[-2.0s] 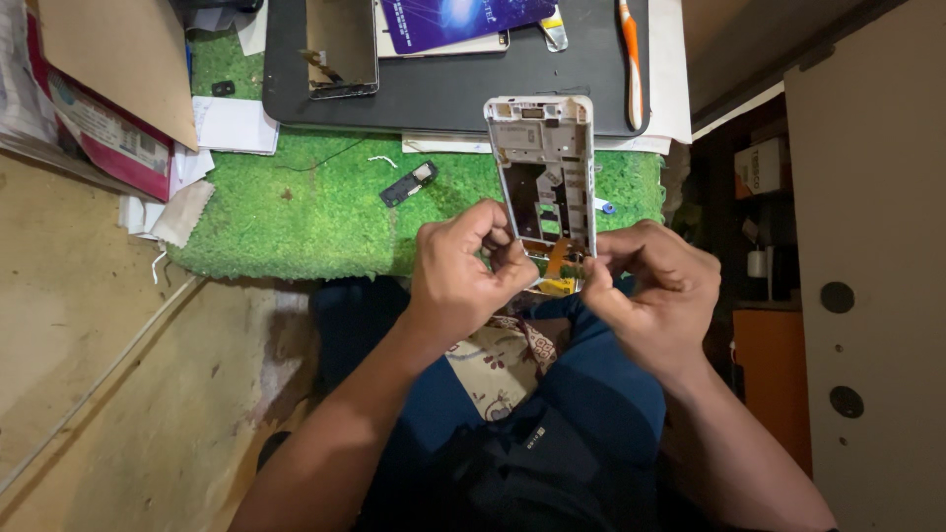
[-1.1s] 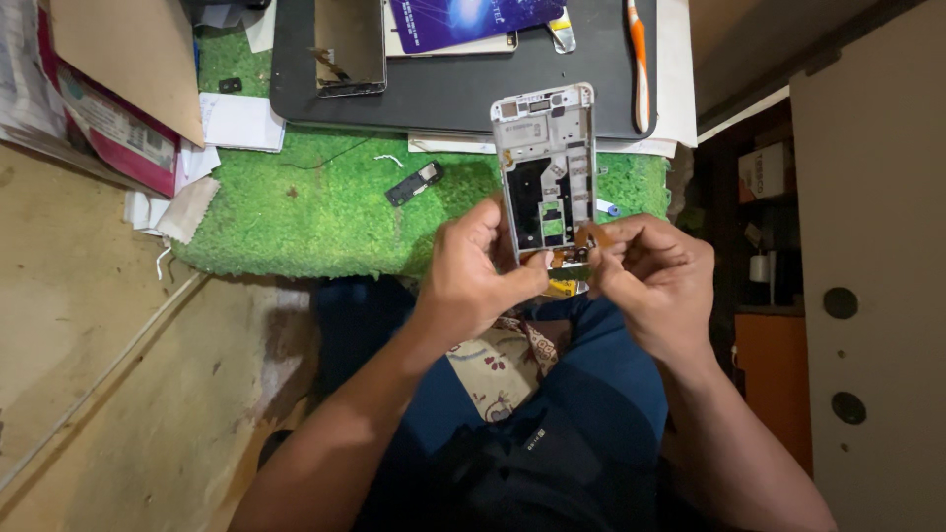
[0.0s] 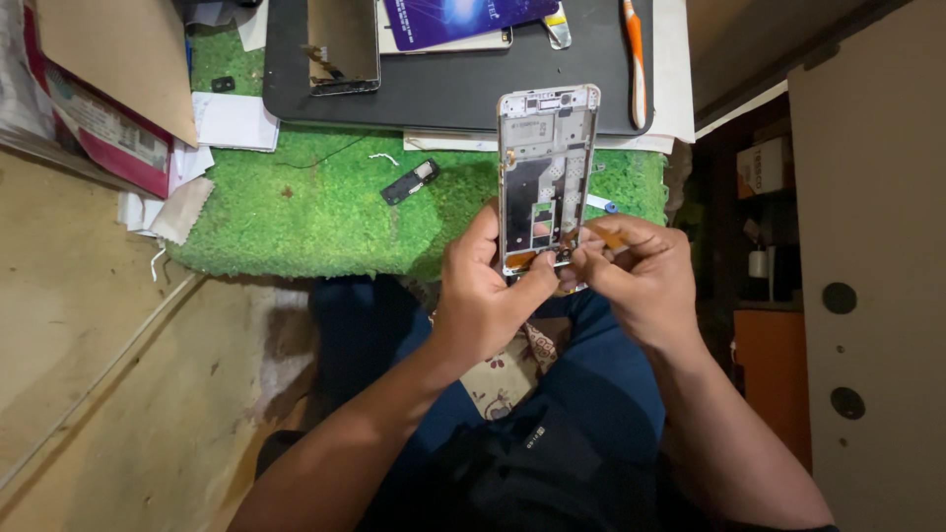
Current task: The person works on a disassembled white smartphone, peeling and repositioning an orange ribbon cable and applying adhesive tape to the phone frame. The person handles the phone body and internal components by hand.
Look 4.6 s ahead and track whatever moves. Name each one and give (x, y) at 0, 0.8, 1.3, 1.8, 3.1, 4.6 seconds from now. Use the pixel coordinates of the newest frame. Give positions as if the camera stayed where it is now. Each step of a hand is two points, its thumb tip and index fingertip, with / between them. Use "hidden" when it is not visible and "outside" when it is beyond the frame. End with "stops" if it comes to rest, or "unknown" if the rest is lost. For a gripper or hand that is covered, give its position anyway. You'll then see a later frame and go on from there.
white smartphone frame with orange ribbon cable: (544, 183) (529, 197) (521, 191) (522, 195) (508, 221) (505, 257)
left hand: (555, 255)/(549, 218) (560, 257)/(554, 228) (556, 257)/(556, 239) (557, 260)/(557, 234) (542, 243)/(538, 219) (527, 244)/(529, 224)
right hand: (582, 251)/(574, 242) (573, 263)/(568, 255) (575, 270)/(566, 258) (574, 278)/(565, 262) (573, 290)/(564, 276) (573, 284)/(564, 244)

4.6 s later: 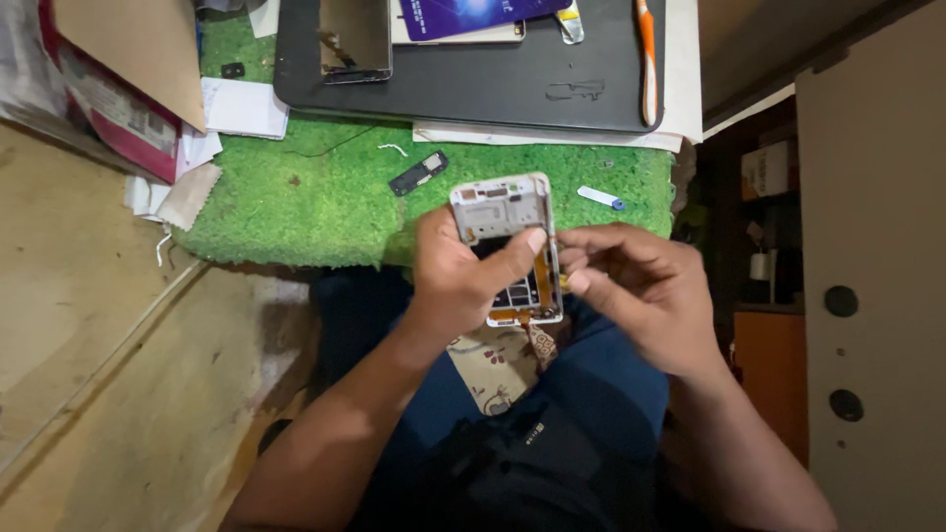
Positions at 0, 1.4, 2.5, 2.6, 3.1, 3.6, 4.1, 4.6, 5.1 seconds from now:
white smartphone frame with orange ribbon cable: (511, 251) (527, 278) (531, 288) (531, 288) (532, 288) (535, 295) (534, 298) (536, 309) (538, 311)
left hand: (535, 238)/(537, 219) (552, 257)/(557, 246) (558, 269)/(565, 254) (557, 269)/(567, 255) (555, 269)/(566, 253) (560, 280)/(574, 266) (558, 280)/(577, 274) (563, 288)/(583, 278) (564, 295)/(585, 275)
right hand: (579, 279)/(571, 239) (579, 258)/(573, 257) (577, 267)/(577, 271) (577, 270)/(579, 274) (578, 267)/(575, 270) (576, 283)/(585, 284) (581, 273)/(580, 279) (583, 280)/(584, 283) (587, 287)/(591, 291)

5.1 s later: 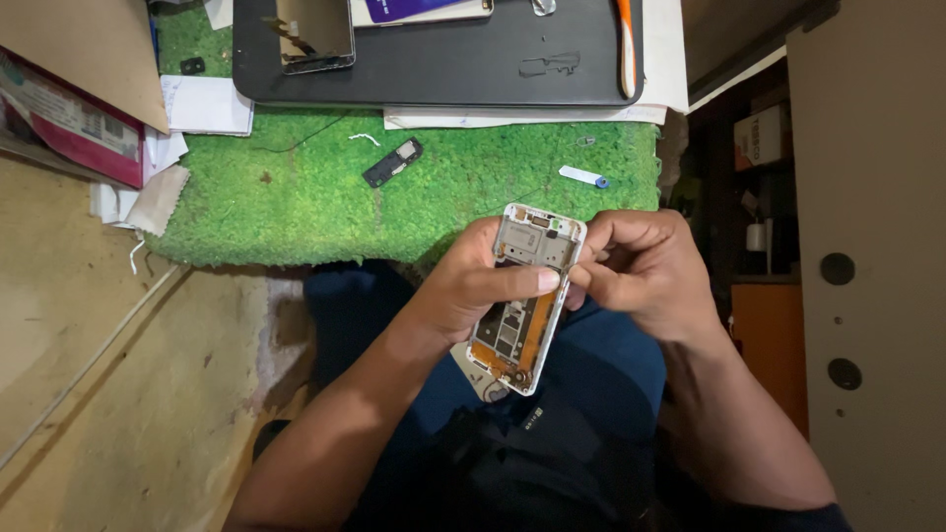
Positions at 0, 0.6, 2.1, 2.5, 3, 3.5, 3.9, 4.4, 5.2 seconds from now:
white smartphone frame with orange ribbon cable: (525, 297) (516, 282) (511, 276) (520, 288) (522, 294) (525, 296) (520, 284) stops
left hand: (549, 280)/(571, 258) (536, 267)/(558, 248) (531, 268)/(539, 243) (539, 275)/(560, 260) (543, 281)/(564, 264) (546, 283)/(569, 260) (540, 266)/(553, 242) (537, 260)/(546, 244) (534, 261)/(544, 241)
right hand: (575, 270)/(578, 273) (563, 272)/(566, 264) (562, 272)/(567, 265) (570, 267)/(563, 265) (573, 273)/(571, 273) (578, 276)/(581, 274) (569, 263)/(564, 259) stops

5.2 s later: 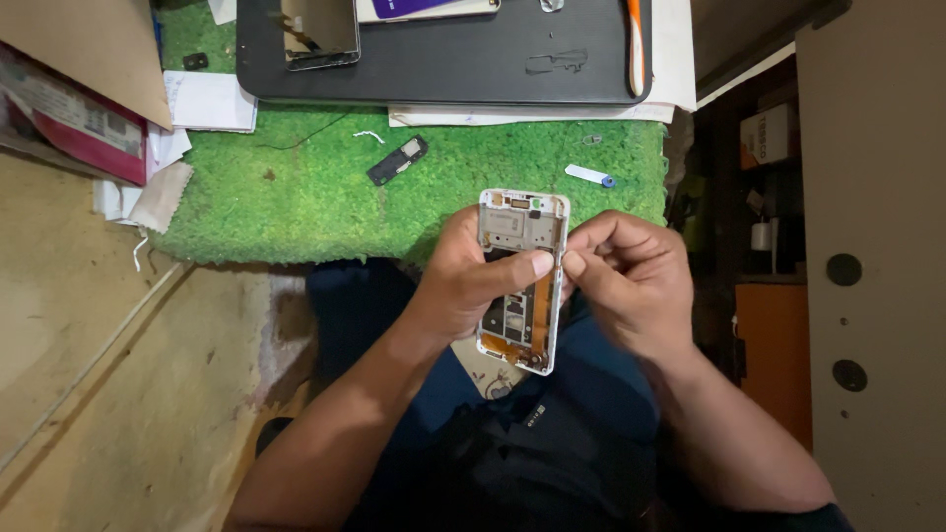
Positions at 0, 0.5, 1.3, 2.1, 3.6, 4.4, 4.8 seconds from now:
white smartphone frame with orange ribbon cable: (522, 281) (525, 281) (521, 279) (522, 265) (536, 229) (525, 235) (522, 236)
left hand: (539, 261)/(549, 241) (548, 264)/(558, 252) (542, 262)/(550, 241) (547, 253)/(547, 227) (565, 270)/(543, 183) (550, 229)/(553, 225) (548, 228)/(552, 213)
right hand: (571, 255)/(567, 255) (574, 259)/(571, 258) (571, 262)/(566, 254) (571, 249)/(568, 245) (585, 217)/(581, 215) (573, 233)/(571, 228) (565, 236)/(565, 232)

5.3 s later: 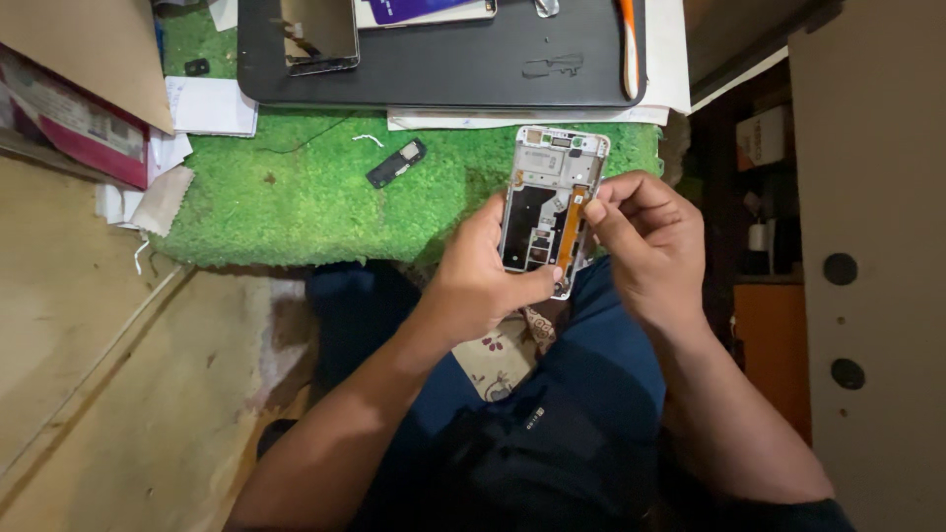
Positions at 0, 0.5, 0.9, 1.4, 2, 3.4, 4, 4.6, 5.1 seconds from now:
white smartphone frame with orange ribbon cable: (550, 213) (541, 198) (546, 206) (562, 217) (570, 183) (524, 190) (516, 187) stops
small black speaker module: (396, 163) (396, 163) (396, 163) (396, 163) (396, 163) (405, 164) (516, 195) (552, 227) (552, 230)
left hand: (558, 273)/(553, 216) (552, 256)/(537, 194) (559, 262)/(549, 198) (578, 274)/(570, 214) (544, 248)/(557, 215) (411, 179)/(399, 152) (506, 204)/(523, 168) (544, 234)/(541, 208) (545, 275)/(523, 210)
right hand: (592, 203)/(594, 202) (561, 245)/(564, 215) (571, 220)/(575, 231) (593, 195)/(594, 223) (615, 178)/(600, 172) (576, 208)/(566, 181) (565, 228)/(572, 192) (567, 248)/(561, 218) (584, 240)/(566, 215)

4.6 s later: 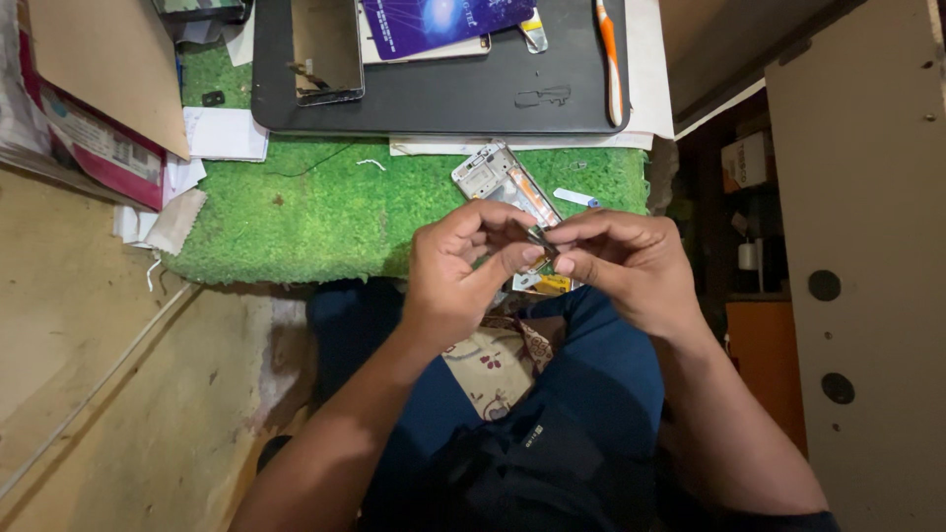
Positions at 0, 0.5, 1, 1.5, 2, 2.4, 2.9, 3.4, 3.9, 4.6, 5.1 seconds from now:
white smartphone frame with orange ribbon cable: (510, 207) (509, 206) (508, 206) (501, 202) (502, 207) (504, 214) (513, 217) (519, 177) (517, 162) (441, 133) (473, 124)
small black speaker module: (544, 244) (545, 248) (543, 250) (531, 247) (526, 252) (527, 247) (528, 251) (515, 244) (515, 234) (563, 191) (564, 192)
left hand: (537, 251)/(534, 226) (540, 291)/(517, 229) (532, 278)/(515, 236) (518, 270)/(506, 234) (516, 257)/(522, 240) (497, 240)/(513, 244) (511, 251)/(520, 238) (516, 267)/(508, 230) (509, 255)/(501, 222) (433, 185)/(432, 168) (457, 194)/(424, 128)
right hand: (560, 265)/(554, 236) (576, 258)/(558, 234) (578, 255)/(557, 238) (554, 262)/(553, 240) (544, 250)/(552, 242) (543, 256)/(545, 240) (551, 253)/(557, 245) (538, 245)/(545, 240) (534, 249)/(546, 222) (577, 211)/(595, 192) (505, 257)/(493, 219)

